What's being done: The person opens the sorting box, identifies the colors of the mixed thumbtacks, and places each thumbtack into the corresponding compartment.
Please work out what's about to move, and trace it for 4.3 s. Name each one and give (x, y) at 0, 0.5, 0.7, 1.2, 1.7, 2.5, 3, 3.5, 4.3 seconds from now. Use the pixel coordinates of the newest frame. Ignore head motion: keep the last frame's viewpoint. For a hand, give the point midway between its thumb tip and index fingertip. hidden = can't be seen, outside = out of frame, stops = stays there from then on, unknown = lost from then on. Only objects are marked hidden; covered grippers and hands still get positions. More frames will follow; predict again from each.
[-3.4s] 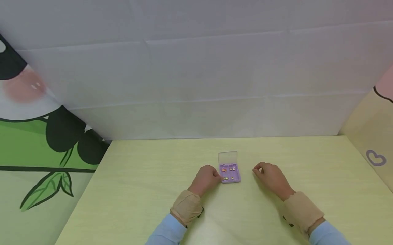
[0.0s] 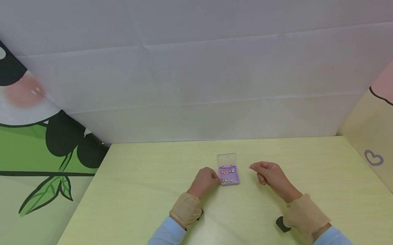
purple sorting box with clear hinged lid: (228, 174) (228, 174) (228, 174) (228, 174) (228, 174) (228, 174) (228, 174) (227, 181) (224, 193)
small gold thumbtack: (250, 167) (243, 177) (240, 179) (235, 181) (234, 184) (234, 180) (233, 184) (233, 184) hidden
left hand: (214, 182) (212, 187) (212, 187) (212, 187) (213, 186) (214, 182) (215, 182) (212, 187) (210, 195)
right hand: (244, 167) (237, 177) (235, 178) (231, 181) (231, 183) (230, 177) (230, 157) (229, 161) (229, 193)

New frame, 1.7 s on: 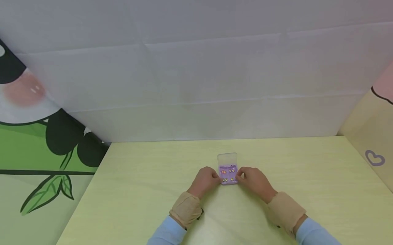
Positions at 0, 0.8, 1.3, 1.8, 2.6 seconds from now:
purple sorting box with clear hinged lid: (228, 173) (228, 173) (228, 173) (229, 175) (226, 186)
left hand: (215, 181) (215, 177) (216, 177) (214, 182) (212, 190)
right hand: (232, 177) (231, 171) (231, 151) (230, 156) (231, 187)

